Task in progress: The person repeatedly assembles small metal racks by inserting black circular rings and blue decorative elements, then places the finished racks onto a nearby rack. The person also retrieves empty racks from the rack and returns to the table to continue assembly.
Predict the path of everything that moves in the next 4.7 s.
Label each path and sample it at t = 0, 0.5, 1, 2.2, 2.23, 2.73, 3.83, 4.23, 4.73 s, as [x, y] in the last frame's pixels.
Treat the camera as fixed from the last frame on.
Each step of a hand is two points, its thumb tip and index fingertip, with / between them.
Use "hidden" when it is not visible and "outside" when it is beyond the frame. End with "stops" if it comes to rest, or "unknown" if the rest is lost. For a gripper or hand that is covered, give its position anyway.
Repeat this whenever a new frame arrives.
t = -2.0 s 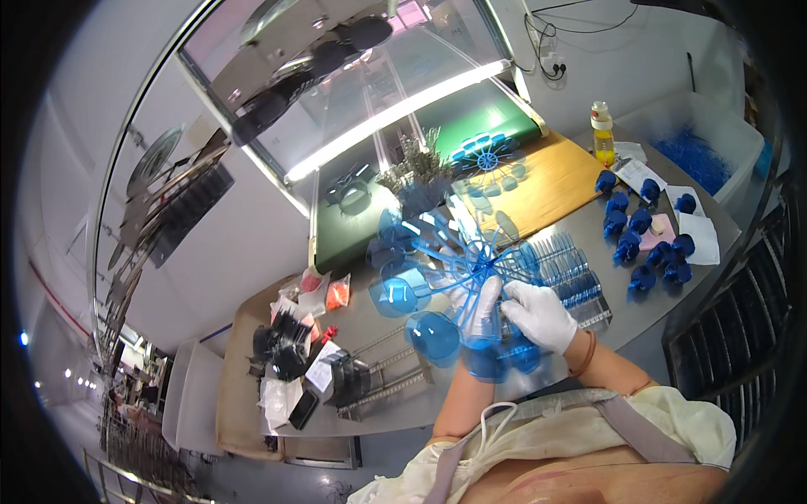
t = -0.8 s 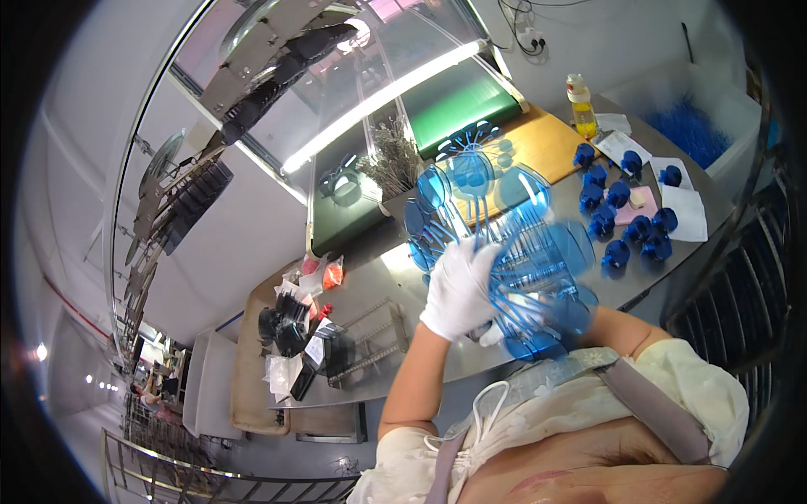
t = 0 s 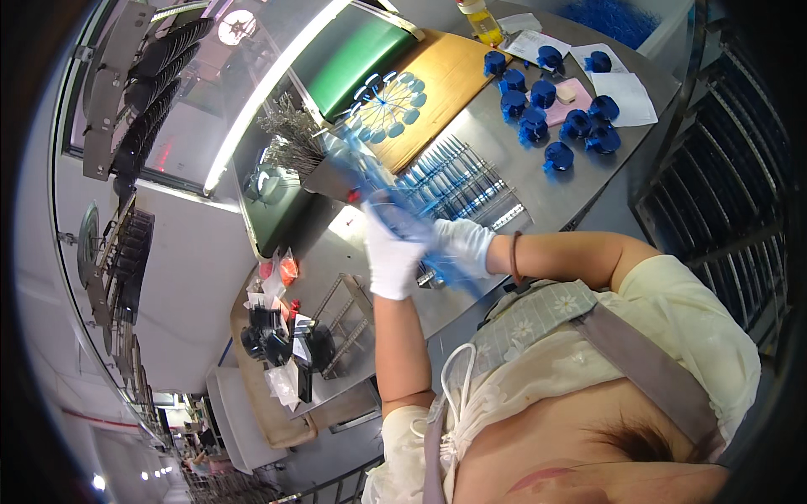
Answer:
blue lens wheel with spokes: [401, 214] [359, 234] [355, 258] [429, 304] [428, 306] [419, 295] [407, 259] [360, 271] [407, 282]
stack of blue lenses: hidden hidden hidden [454, 232] [456, 239] [432, 227] [468, 306] [481, 302] [474, 316]
left hand: [415, 218]/[376, 189] [372, 222]/[364, 211] [344, 243]/[360, 235] [420, 335]/[422, 281] [421, 334]/[418, 286] [439, 326]/[431, 276] [416, 259]/[431, 263] [378, 266]/[361, 244] [429, 286]/[408, 241]
right hand: [437, 266]/[431, 254] [432, 249]/[428, 243] [428, 245]/[425, 240] [448, 270]/[432, 254] [453, 287]/[436, 272] [432, 235]/[411, 209] [467, 294]/[447, 310] [487, 324]/[462, 316] [488, 338]/[462, 333]

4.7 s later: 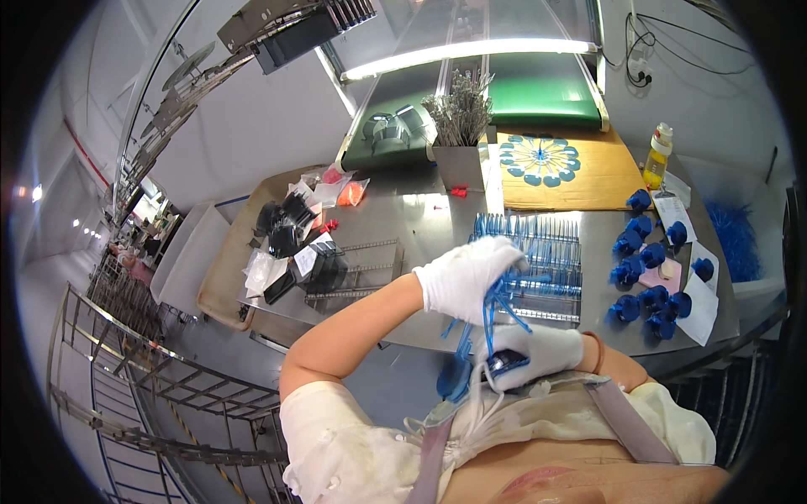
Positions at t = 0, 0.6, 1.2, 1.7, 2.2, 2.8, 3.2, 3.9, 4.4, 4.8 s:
blue lens wheel with spokes: [489, 297] [566, 310] [757, 175] hidden hidden hidden hidden hidden hidden hidden
stack of blue lenses: [507, 364] [534, 374] [684, 348] [559, 332] [477, 318] [470, 295] [461, 285] [493, 296] [526, 291] [516, 324]
left hand: [505, 316]/[523, 271] [547, 331]/[586, 268] [682, 305]/[664, 309] [568, 340]/[585, 320] [487, 336]/[477, 297] [464, 347]/[463, 323] [465, 344]/[470, 319] [472, 346]/[469, 305] [486, 360]/[488, 333] [522, 327]/[523, 306]
right hand: [502, 389]/[486, 369] [526, 398]/[505, 380] [668, 352]/[684, 324] [551, 342]/[549, 302] [470, 330]/[475, 305] [458, 303]/[462, 285] [450, 293]/[453, 282] [486, 301]/[486, 280] [518, 296]/[520, 283] [503, 329]/[507, 301]

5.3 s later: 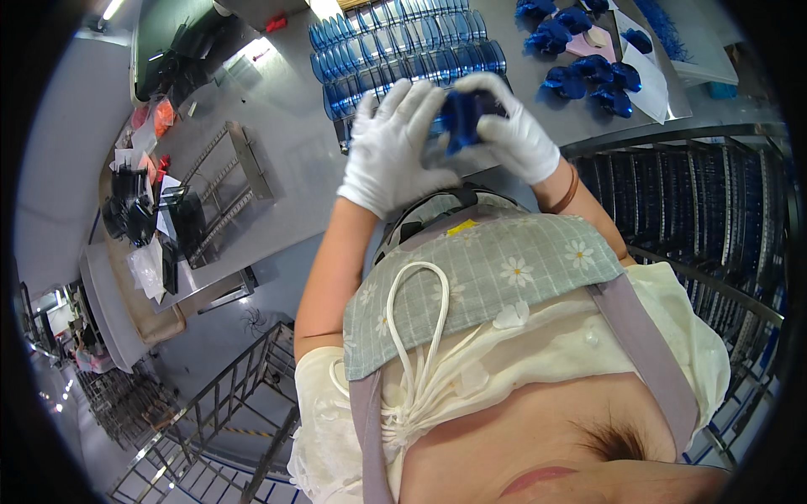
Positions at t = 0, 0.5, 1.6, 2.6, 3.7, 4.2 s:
stack of blue lenses: [467, 116] [482, 89] [452, 113] hidden hidden hidden
left hand: [446, 173]/[433, 95] [443, 136]/[453, 94] [382, 149]/[374, 159] [521, 153]/[534, 117] [414, 138]/[407, 78] [430, 143]/[417, 73]
right hand: [474, 128]/[459, 87] [492, 81]/[479, 55] [457, 127]/[436, 77] [506, 164]/[493, 133] [499, 115]/[479, 83] [489, 127]/[461, 85]

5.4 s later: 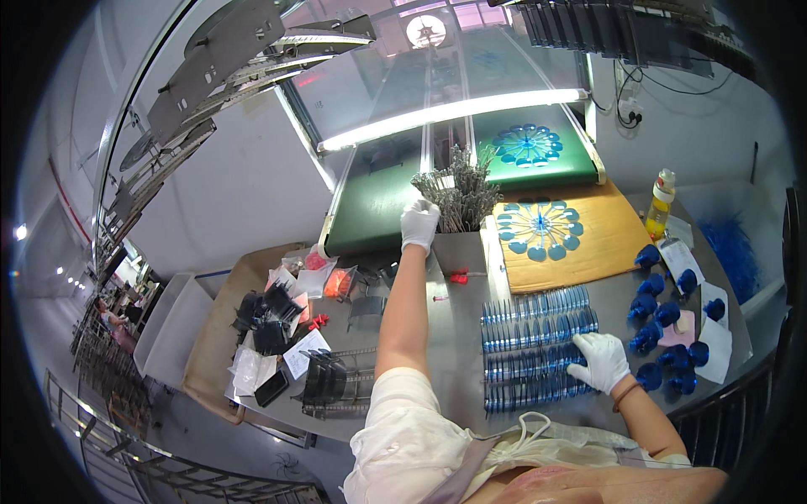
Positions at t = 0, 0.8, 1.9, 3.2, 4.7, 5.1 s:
metal rack filled with blue lenses: [540, 349] [543, 349] [558, 350] [544, 354] outside hidden
thin metal rod: [425, 195] [366, 364] [485, 414] [537, 394] hidden hidden
left hand: [436, 206]/[432, 207] [333, 345]/[333, 346] [451, 418]/[444, 418] [499, 415]/[490, 419] [508, 445]/[528, 418] [510, 433]/[522, 401]
right hand: [568, 372]/[579, 343] [496, 420]/[486, 390] [505, 414]/[490, 389] [573, 346]/[565, 320] outside unknown

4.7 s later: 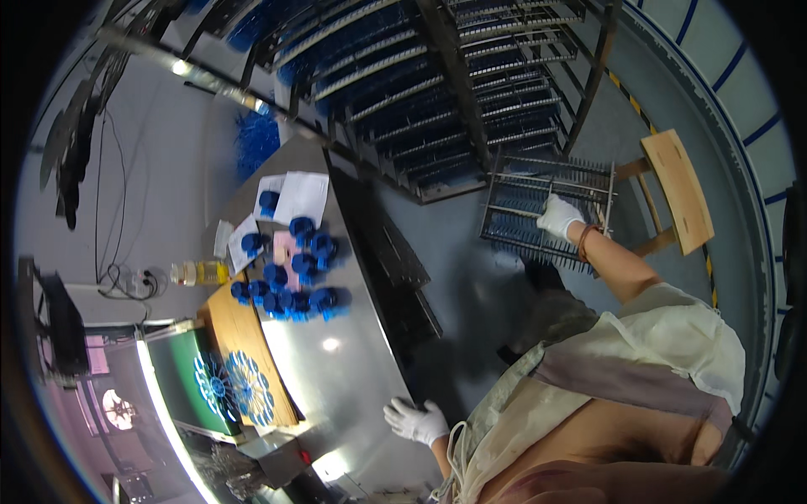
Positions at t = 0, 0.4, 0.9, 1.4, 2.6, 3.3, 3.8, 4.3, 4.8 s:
metal rack filled with blue lenses: [547, 209] [537, 132] [520, 103] [520, 103] hidden hidden hidden hidden hidden
empty slotted metal rack: hidden [518, 42] [518, 42] [521, 60] [369, 429] [342, 410] [354, 406] stops
blue lens wheel with spokes: [250, 386] [250, 386] [250, 386] [250, 386] [272, 385] [245, 386] [251, 377] [319, 456] outside
blue lens wheel with spokes: [214, 384] [214, 384] [214, 384] [214, 384] [214, 384] [214, 384] [241, 389] [311, 487] outside
left hand: [427, 406]/[393, 401] [418, 403]/[381, 407] [419, 404]/[380, 412] [416, 400]/[379, 407] [418, 436]/[395, 429] [385, 420]/[367, 422] [383, 418]/[368, 419] [308, 463]/[295, 488] outside
right hand: [541, 221]/[551, 207] [549, 137]/[548, 127] [519, 99]/[519, 87] [522, 58]/[520, 38] [274, 372]/[268, 365] [249, 374]/[251, 370] [252, 374]/[252, 369] [316, 446]/[307, 449] outside

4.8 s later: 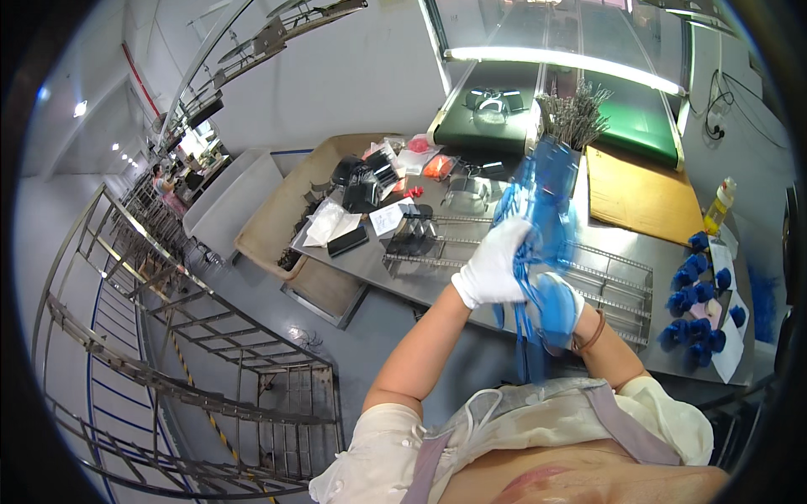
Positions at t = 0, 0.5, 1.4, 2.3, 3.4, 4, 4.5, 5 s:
blue lens wheel with spokes: [536, 258] [503, 237] [486, 220] [506, 270] [513, 342] [513, 318] [524, 298] [530, 299]
blue lens wheel with spokes: [536, 252] [502, 235] [485, 220] [505, 271] [518, 342] [518, 319] [526, 299] [534, 298]
stack of blue lenses: hidden hidden [552, 266] [549, 281] [560, 283] [561, 286] [528, 355] [527, 371]
left hand: [538, 285]/[532, 242] [525, 262]/[506, 218] [526, 214]/[514, 197] [503, 248]/[515, 243] [496, 344]/[512, 319] [505, 320]/[514, 299] [530, 312]/[537, 312] [525, 313]/[540, 307]
right hand: [517, 314]/[516, 298] [508, 296]/[496, 275] [537, 277]/[529, 251] [547, 277]/[541, 267] [542, 301]/[543, 277] [550, 304]/[543, 278] [526, 371]/[517, 356] [521, 390]/[508, 373]

